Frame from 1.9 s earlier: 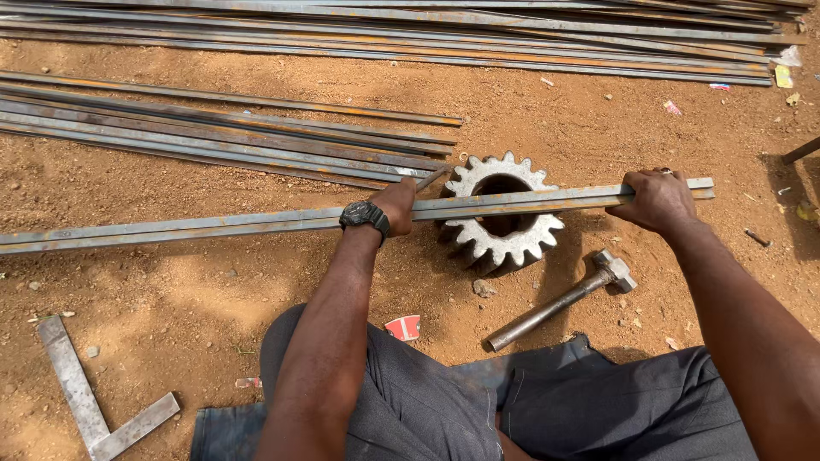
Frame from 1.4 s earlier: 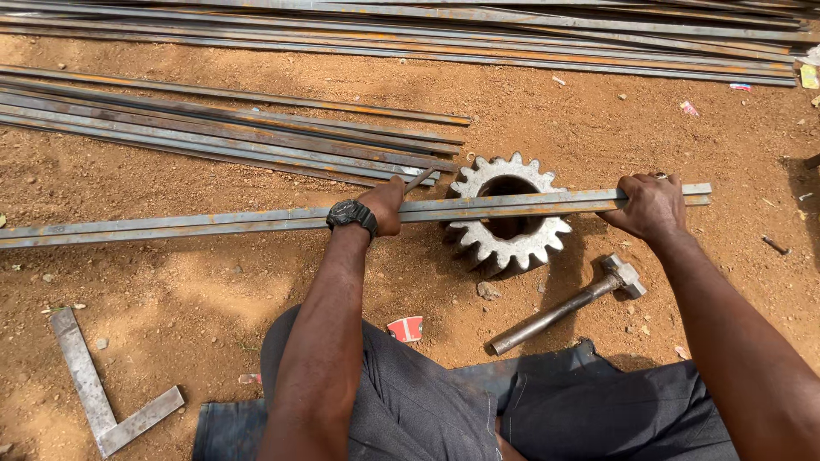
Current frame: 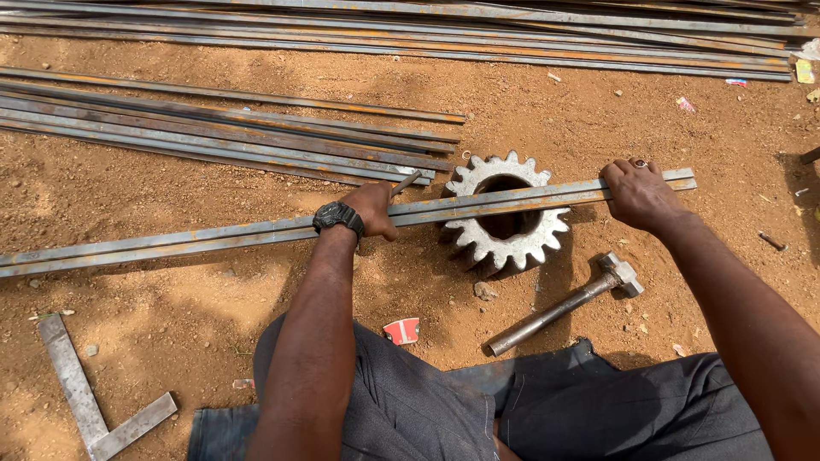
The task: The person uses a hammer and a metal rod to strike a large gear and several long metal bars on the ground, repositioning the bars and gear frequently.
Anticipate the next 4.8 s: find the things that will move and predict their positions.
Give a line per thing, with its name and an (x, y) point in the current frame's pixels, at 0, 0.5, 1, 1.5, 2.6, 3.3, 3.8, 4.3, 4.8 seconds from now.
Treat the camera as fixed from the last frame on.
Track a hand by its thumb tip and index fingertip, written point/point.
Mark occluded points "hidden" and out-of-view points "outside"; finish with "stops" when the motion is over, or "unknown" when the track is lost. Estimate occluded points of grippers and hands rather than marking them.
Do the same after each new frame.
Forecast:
steel hammer with pipe handle: (569, 302) (569, 302) (571, 300) (610, 304) (630, 327) (580, 250) (565, 323) stops
short metal rod (punch): (404, 184) (399, 164) (428, 162) (434, 162) (464, 169) (464, 173) (449, 172) stops
left hand: (388, 239)/(384, 208) (407, 225)/(386, 187) (447, 176)/(441, 172) (448, 178)/(447, 174) (464, 193)/(455, 169) (443, 197)/(451, 170) (460, 195)/(455, 189) stops
right hand: (615, 184)/(610, 182) (612, 210)/(623, 160) (555, 299)/(593, 291) (604, 290)/(610, 289) (602, 321)/(607, 300) (548, 254)/(566, 184) (548, 331)/(573, 274) stops

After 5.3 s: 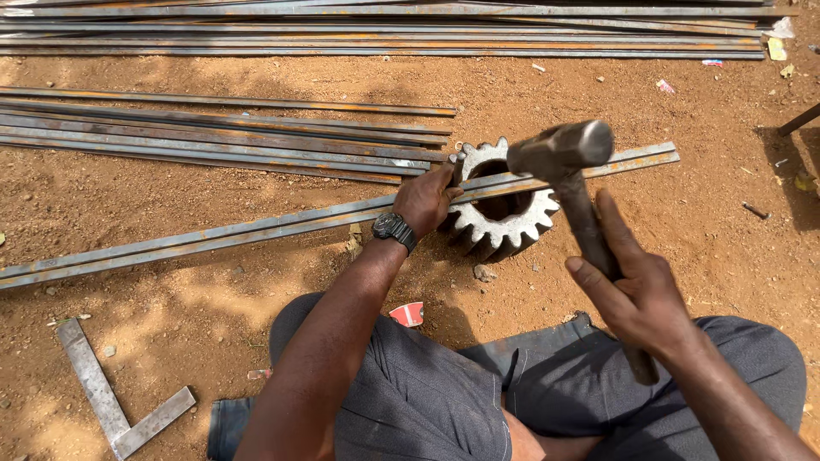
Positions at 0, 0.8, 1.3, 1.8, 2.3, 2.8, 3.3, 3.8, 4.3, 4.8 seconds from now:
pair of long square metal bars: (318, 219) (318, 219) (288, 215) (180, 232) (189, 232) (209, 228) (209, 235) (180, 243) (179, 232) (196, 237)
steel hammer with pipe handle: (597, 250) (607, 276) (576, 270) (579, 271) (584, 273) stops
short metal rod (punch): (456, 172) (448, 155) (411, 169) (427, 158) (338, 162) (301, 180) (436, 176) (371, 177) (376, 164) (417, 173)
left hand: (462, 191)/(451, 178) (449, 178)/(444, 170) (408, 225)/(389, 175) (412, 207)/(409, 168) (330, 205)/(330, 193) (312, 239)/(292, 180) (418, 209)/(414, 183) (351, 220)/(354, 195) (362, 219)/(359, 187) (417, 214)/(401, 178)
right hand: (570, 263)/(605, 191) (595, 275)/(597, 267) (580, 232)/(624, 207) (529, 154)/(504, 118) (477, 175)/(465, 134) (543, 185)/(550, 159) (548, 189)/(548, 170) (481, 201)/(488, 176) (491, 189)/(518, 139) outside

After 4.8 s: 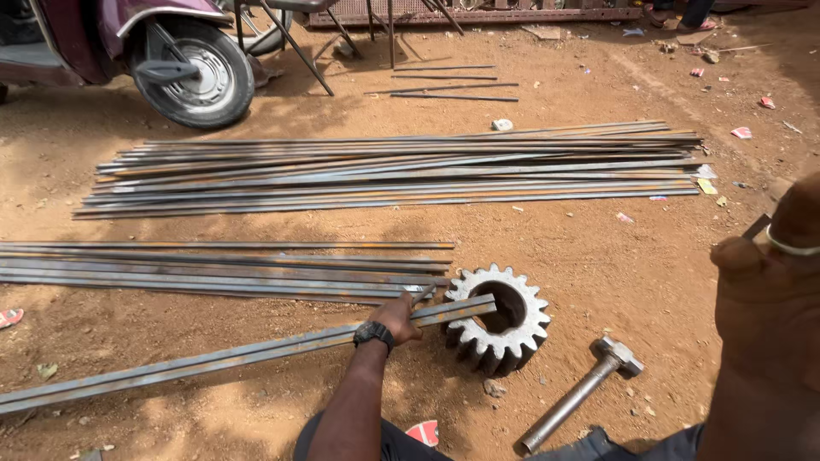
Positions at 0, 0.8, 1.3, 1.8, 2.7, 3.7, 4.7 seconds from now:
pair of long square metal bars: (231, 357) (250, 352) (261, 347) (242, 345) (255, 360) stops
steel hammer with pipe handle: (584, 391) (584, 391) (584, 391) (584, 391) (582, 399) (601, 393) (580, 358)
short metal rod (punch): (422, 296) (421, 295) (427, 292) (428, 287) (405, 280) (425, 288) (446, 290)
left hand: (422, 333)/(408, 300) (419, 335)/(407, 312) (422, 333)/(412, 311) (424, 326)/(414, 306) (422, 298)/(413, 289) (441, 301)/(437, 296) (453, 304)/(443, 290)
right hand: outside (490, 312)/(491, 300) (499, 308)/(499, 301) (496, 303)/(496, 298) (566, 400)/(614, 386) (595, 383)/(599, 382) (567, 349)/(571, 366)

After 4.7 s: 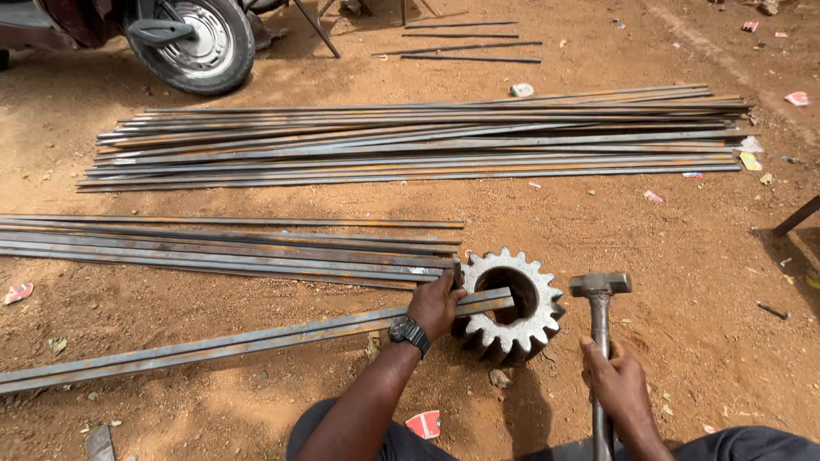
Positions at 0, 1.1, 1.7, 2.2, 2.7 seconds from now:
steel hammer with pipe handle: (601, 359) (581, 381) (581, 401) (582, 399) (581, 389)
right hand: (586, 345)/(588, 362) (555, 372)/(562, 328) (561, 389)/(574, 344) (561, 388)/(575, 342) (554, 385)/(568, 334)

